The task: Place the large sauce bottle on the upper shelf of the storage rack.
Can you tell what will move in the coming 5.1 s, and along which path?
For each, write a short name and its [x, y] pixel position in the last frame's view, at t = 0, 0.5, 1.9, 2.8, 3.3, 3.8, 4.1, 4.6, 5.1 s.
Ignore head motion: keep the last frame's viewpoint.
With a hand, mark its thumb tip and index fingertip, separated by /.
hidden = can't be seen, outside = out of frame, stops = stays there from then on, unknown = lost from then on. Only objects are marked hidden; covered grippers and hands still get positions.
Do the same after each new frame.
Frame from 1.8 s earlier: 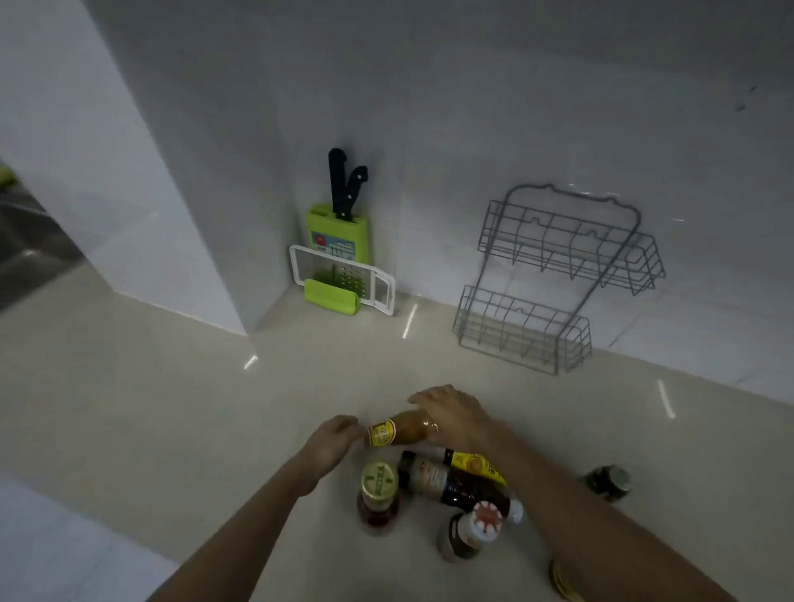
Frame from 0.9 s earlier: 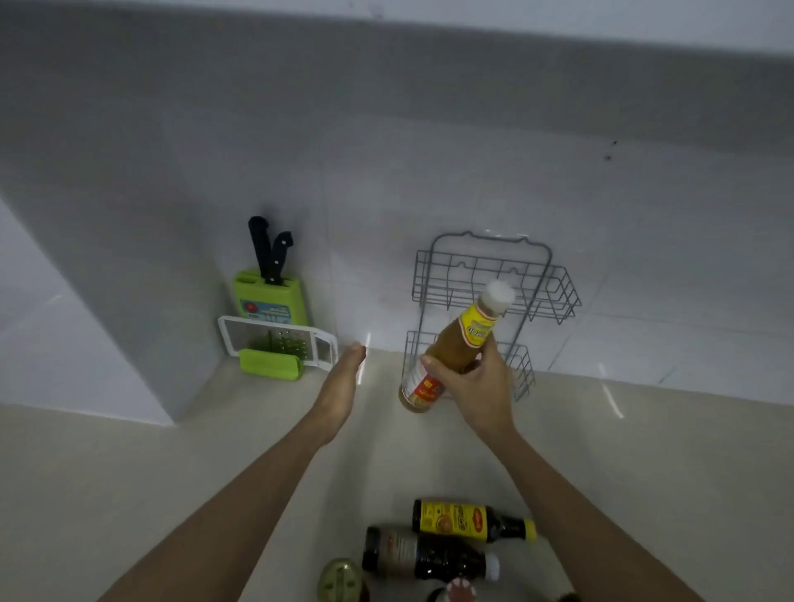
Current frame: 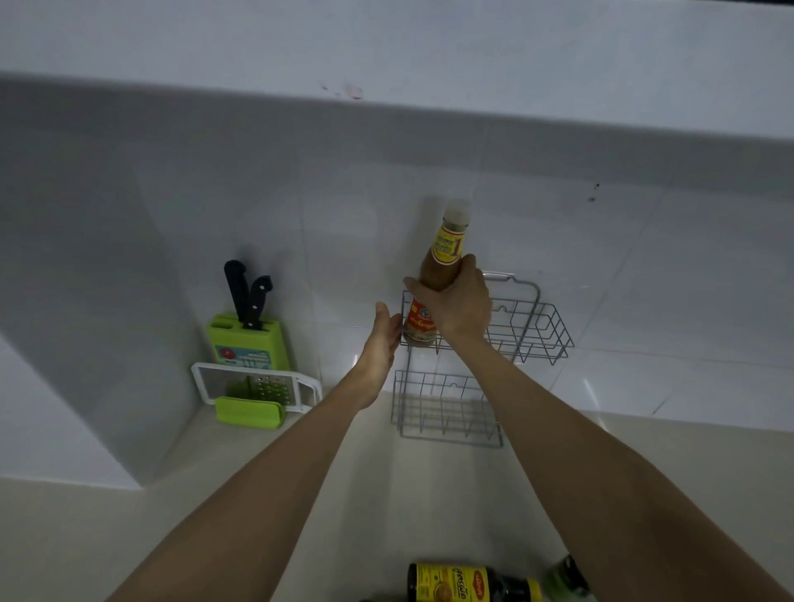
tall brown sauce bottle with red and yellow labels: [435, 276] [426, 279] [427, 291] stops
dark fish sauce bottle with white cap: outside outside outside outside outside outside [405, 587] [481, 408] [503, 287]
left hand: [381, 303]/[398, 315] [379, 305]/[398, 318] [368, 542]/[370, 534] [363, 541]/[363, 538] [358, 544]/[360, 539] [350, 544]/[355, 541] [344, 537]/[349, 531] [372, 407]/[380, 397] [424, 294]/[399, 271]
right hand: [406, 278]/[448, 271] [395, 284]/[436, 272] outside/[433, 600] outside/[434, 586] outside/[436, 601] [416, 573]/[432, 581] [418, 579]/[421, 544] [481, 368]/[503, 330] [496, 236]/[522, 241]

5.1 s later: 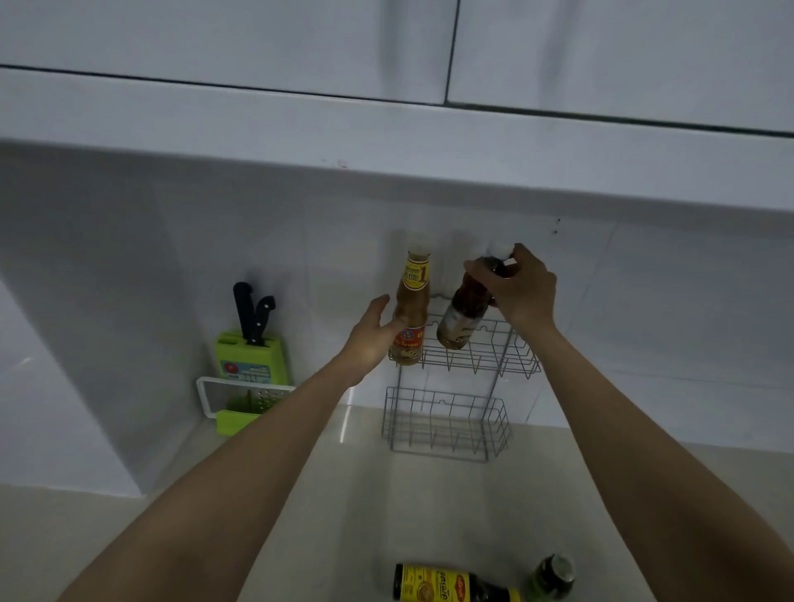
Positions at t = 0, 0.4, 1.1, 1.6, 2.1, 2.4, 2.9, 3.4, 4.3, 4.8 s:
dark fish sauce bottle with white cap: [471, 302] [444, 315] stops
Maggi bottle with yellow label and cap: [453, 587] [453, 587] [453, 587] [453, 587] [447, 592] [454, 500] [499, 321] [479, 325] [474, 326] [472, 326]
left hand: [408, 310]/[389, 291] [412, 323]/[403, 297] [410, 345]/[399, 299] [384, 482]/[395, 462] [362, 543]/[377, 528] [380, 500]/[395, 487] [402, 363]/[395, 339] [415, 342]/[400, 314] [418, 346]/[401, 322] [421, 354]/[401, 323]
right hand: [467, 260]/[491, 265] [434, 274]/[461, 282] [437, 323]/[456, 304] [426, 518]/[439, 498] outside/[453, 566] [488, 537]/[463, 500] [541, 328]/[509, 309] [490, 327]/[470, 304] [474, 334]/[482, 299] [471, 340]/[477, 315]

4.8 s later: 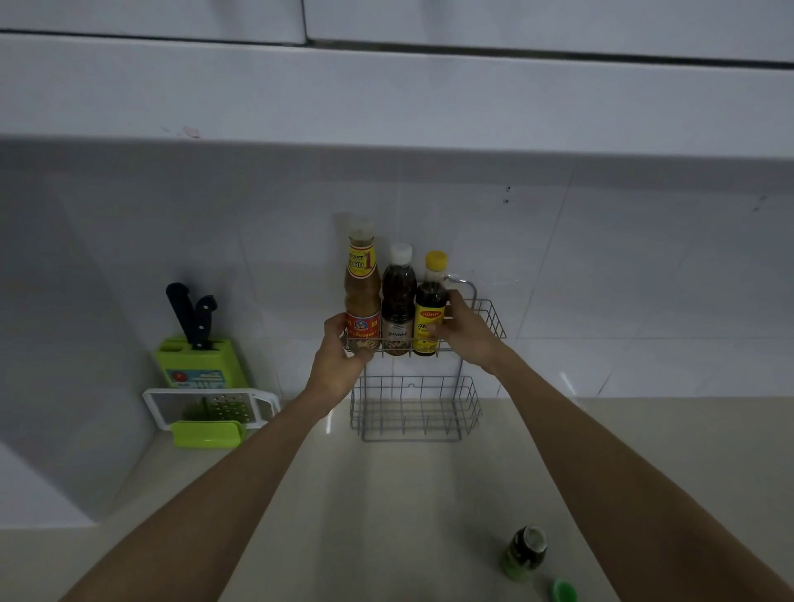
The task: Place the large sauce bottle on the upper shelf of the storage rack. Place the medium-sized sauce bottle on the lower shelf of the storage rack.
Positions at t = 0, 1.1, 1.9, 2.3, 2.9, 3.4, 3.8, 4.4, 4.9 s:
red sauce bottle with gold cap: outside outside outside outside outside outside outside outside [348, 568]
left hand: [375, 345]/[352, 314] [349, 414]/[355, 393] outside outside outside outside outside outside [378, 559]/[367, 528]
right hand: [429, 325]/[433, 297] [427, 396]/[438, 354] outside outside outside outside [277, 601]/[317, 580] outside [316, 527]/[365, 496]

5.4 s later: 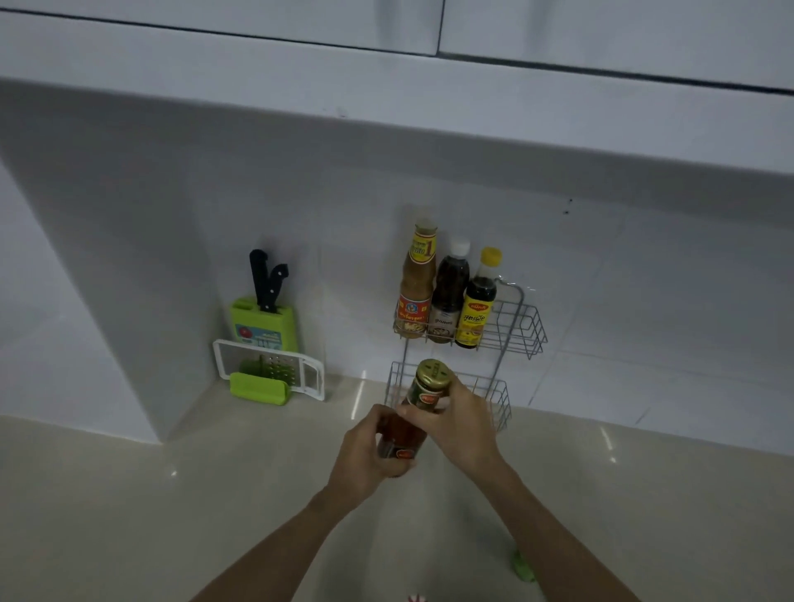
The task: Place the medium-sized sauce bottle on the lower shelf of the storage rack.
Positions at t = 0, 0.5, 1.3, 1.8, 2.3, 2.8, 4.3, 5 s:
red sauce bottle with gold cap: [412, 420] [421, 374] [407, 375] stops
small dark sauce bottle with red and white cap: [417, 598] [417, 598] [417, 598] [417, 598] [417, 598] [417, 598] outside [393, 596]
left hand: [415, 468]/[399, 425] [384, 406]/[392, 372] [386, 418]/[383, 385] [386, 421]/[391, 382] [374, 414]/[371, 379] [410, 442]/[417, 402] outside outside
right hand: [396, 402]/[419, 385] [413, 378]/[425, 366] [396, 355]/[417, 350] [390, 358]/[412, 351] [407, 388]/[428, 373] [487, 425]/[499, 407] outside/[405, 592] [386, 599]/[406, 559]

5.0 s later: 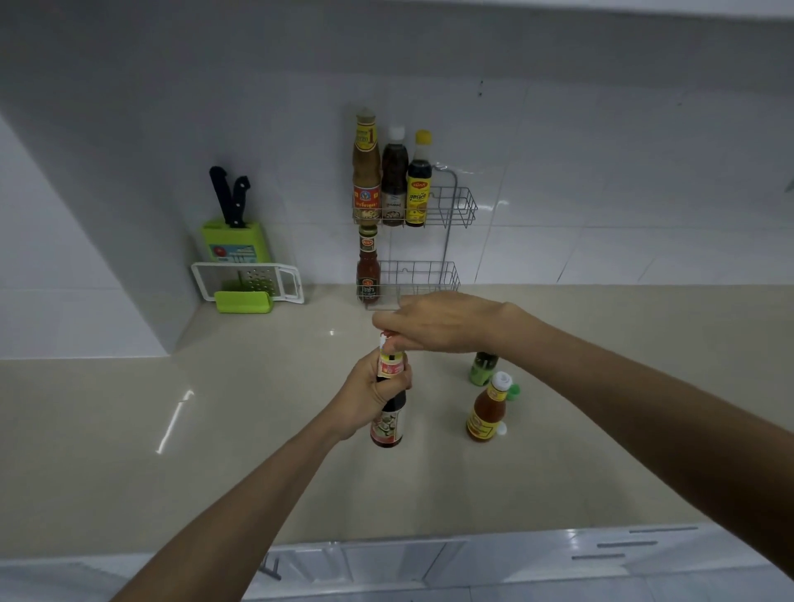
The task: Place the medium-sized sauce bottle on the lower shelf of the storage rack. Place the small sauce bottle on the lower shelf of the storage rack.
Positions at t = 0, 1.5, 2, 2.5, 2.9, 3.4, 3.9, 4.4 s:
small dark sauce bottle with red and white cap: [390, 397] [374, 361] [396, 339] [422, 276] [403, 263] [392, 268] stops
left hand: [411, 376]/[408, 375] [389, 358]/[393, 345] [415, 366]/[403, 335] [398, 320]/[381, 283] [378, 306]/[362, 268] [376, 290]/[362, 258] [368, 295]/[361, 259] [408, 343]/[412, 306]
right hand: [382, 342]/[391, 326] [369, 303]/[388, 312] [382, 290]/[406, 288] [421, 261]/[431, 258] [400, 257]/[408, 250] [383, 250]/[398, 250] [388, 267]/[400, 256] [463, 283]/[453, 273]

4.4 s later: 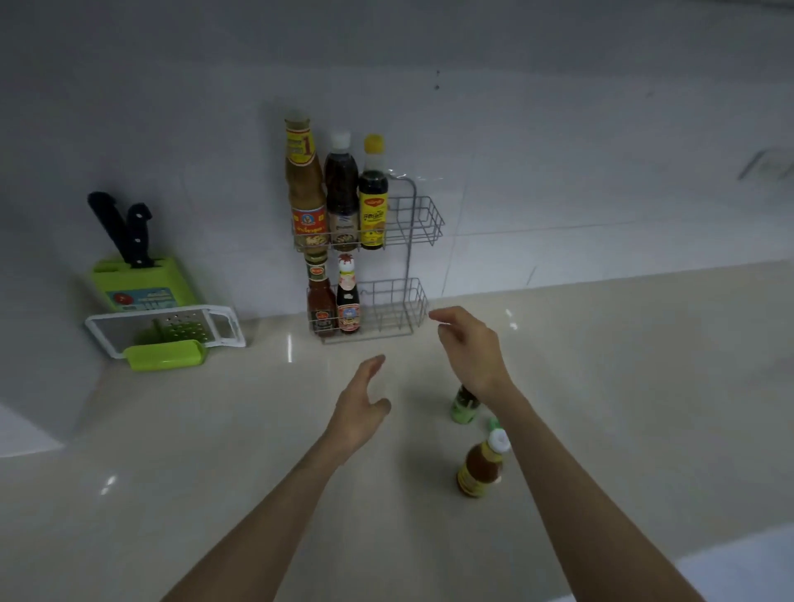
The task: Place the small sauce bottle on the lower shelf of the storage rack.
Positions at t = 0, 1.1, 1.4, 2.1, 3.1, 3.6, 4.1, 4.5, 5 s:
orange sauce bottle with yellow label: [483, 464] [481, 469] [482, 471] [489, 474] [450, 451] [438, 453] [410, 409] [403, 367] [398, 289]
small white bottle cap: hidden [541, 486] [569, 456] [548, 471] hidden hidden [447, 373] [423, 318] [415, 258]
left hand: [386, 406]/[386, 356] [516, 486]/[500, 449] [510, 485]/[507, 463] [517, 485]/[524, 469] [493, 446]/[476, 455] [467, 459]/[467, 436] [443, 456]/[425, 405] [420, 404]/[400, 366] [384, 341]/[348, 304]
right hand: [449, 329]/[434, 315] [517, 482]/[514, 466] [524, 449]/[515, 434] [517, 449]/[515, 458] [457, 405]/[492, 410] [443, 390]/[472, 406] [404, 361]/[427, 359] [392, 358]/[411, 343] [395, 285]/[408, 276]

